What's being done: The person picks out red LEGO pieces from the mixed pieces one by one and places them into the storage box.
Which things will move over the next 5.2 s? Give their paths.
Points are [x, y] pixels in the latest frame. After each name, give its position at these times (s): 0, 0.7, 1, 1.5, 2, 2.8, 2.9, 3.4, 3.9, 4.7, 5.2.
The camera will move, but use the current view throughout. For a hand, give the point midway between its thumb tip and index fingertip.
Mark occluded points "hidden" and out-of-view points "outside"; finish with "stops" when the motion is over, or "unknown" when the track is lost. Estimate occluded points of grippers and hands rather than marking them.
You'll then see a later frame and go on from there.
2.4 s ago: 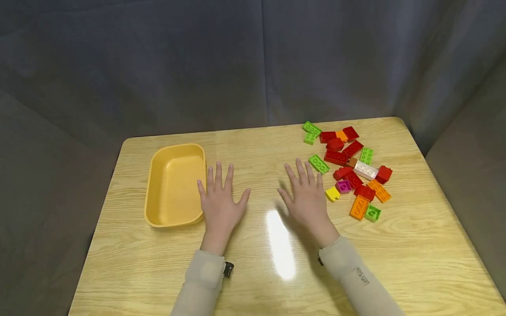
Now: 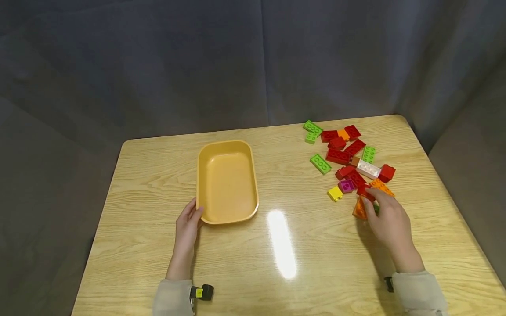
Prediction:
yellow plastic storage box: [227, 182] [246, 174] [256, 176] [261, 178] stops
small square red LEGO brick: [387, 173] [387, 173] [387, 173] [387, 173] [387, 173] [387, 173] [388, 174] [387, 174] [394, 170] [350, 159] [318, 162]
left hand: [204, 198] [224, 191] [232, 192] [236, 194] [236, 194] [236, 195] [236, 195] [235, 196] stops

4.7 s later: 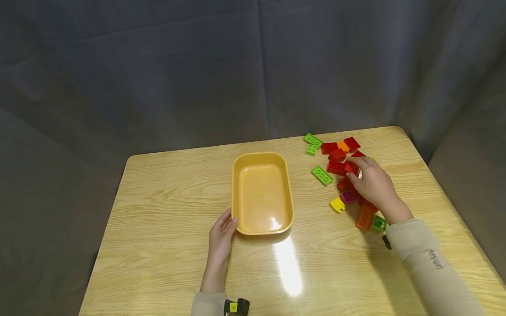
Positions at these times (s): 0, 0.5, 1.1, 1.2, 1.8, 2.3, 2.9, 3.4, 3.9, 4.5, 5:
small square red LEGO brick: [350, 169] [319, 172] [291, 182] [288, 182] [272, 191] [271, 205] stops
right hand: [342, 167] [313, 169] [287, 178] [283, 179] [270, 189] [269, 199] [268, 202] [263, 196] [285, 189] [313, 184] [335, 186]

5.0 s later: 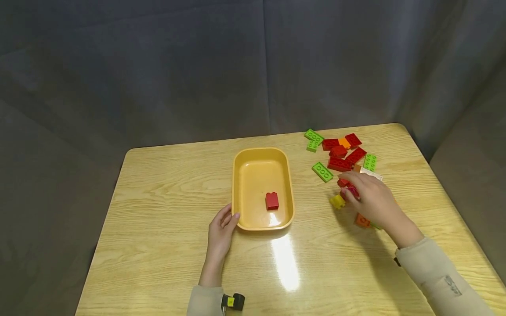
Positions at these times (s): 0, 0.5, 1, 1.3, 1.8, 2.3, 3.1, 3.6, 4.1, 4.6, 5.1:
rectangular red LEGO brick: [370, 199] [370, 199] [370, 199] [369, 199] [368, 199] [370, 198] [365, 192] [340, 193] [311, 193] [283, 201] [276, 215]
right hand: [336, 183] [351, 187] [358, 189] [360, 194] [360, 194] [362, 192] [353, 187] [332, 189] [304, 189] [277, 197] [272, 211]

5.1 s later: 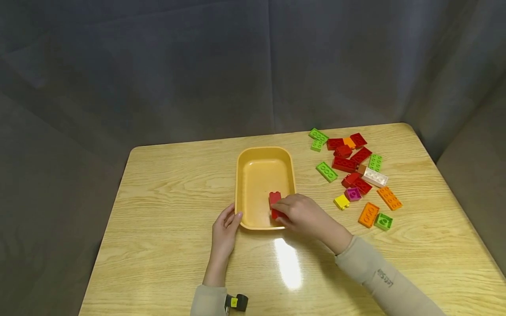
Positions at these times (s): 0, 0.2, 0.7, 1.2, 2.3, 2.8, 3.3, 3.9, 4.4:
right hand: [275, 210] [274, 210] [274, 210] [281, 201] [315, 175] [329, 175] [340, 177] stops

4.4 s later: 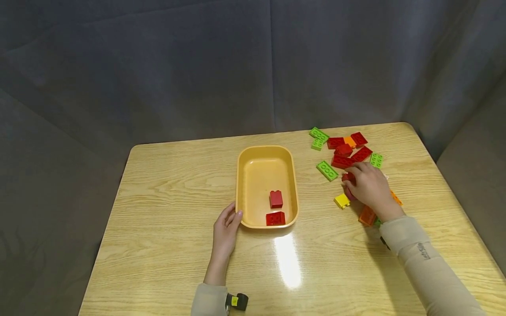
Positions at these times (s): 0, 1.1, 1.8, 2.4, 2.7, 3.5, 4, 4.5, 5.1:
rectangular red LEGO brick: [349, 178] [347, 171] [326, 171] [307, 173] [297, 177] [281, 184] [278, 185] [272, 186] [260, 182]
right hand: [341, 176] [342, 171] [321, 169] [300, 171] [290, 175] [278, 183] [275, 183] stops

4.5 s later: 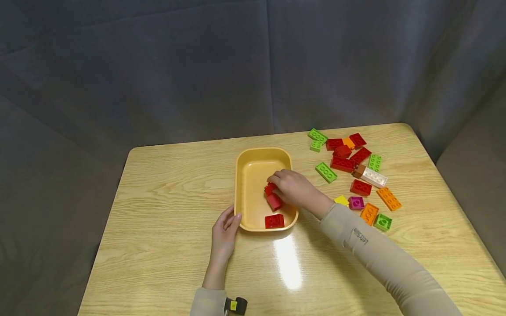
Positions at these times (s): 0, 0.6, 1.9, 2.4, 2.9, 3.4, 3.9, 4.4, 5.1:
rectangular red LEGO brick: [271, 188] [258, 184] stops
right hand: [272, 184] [271, 184] [298, 174] [319, 172] [333, 173] [344, 177] [350, 181] stops

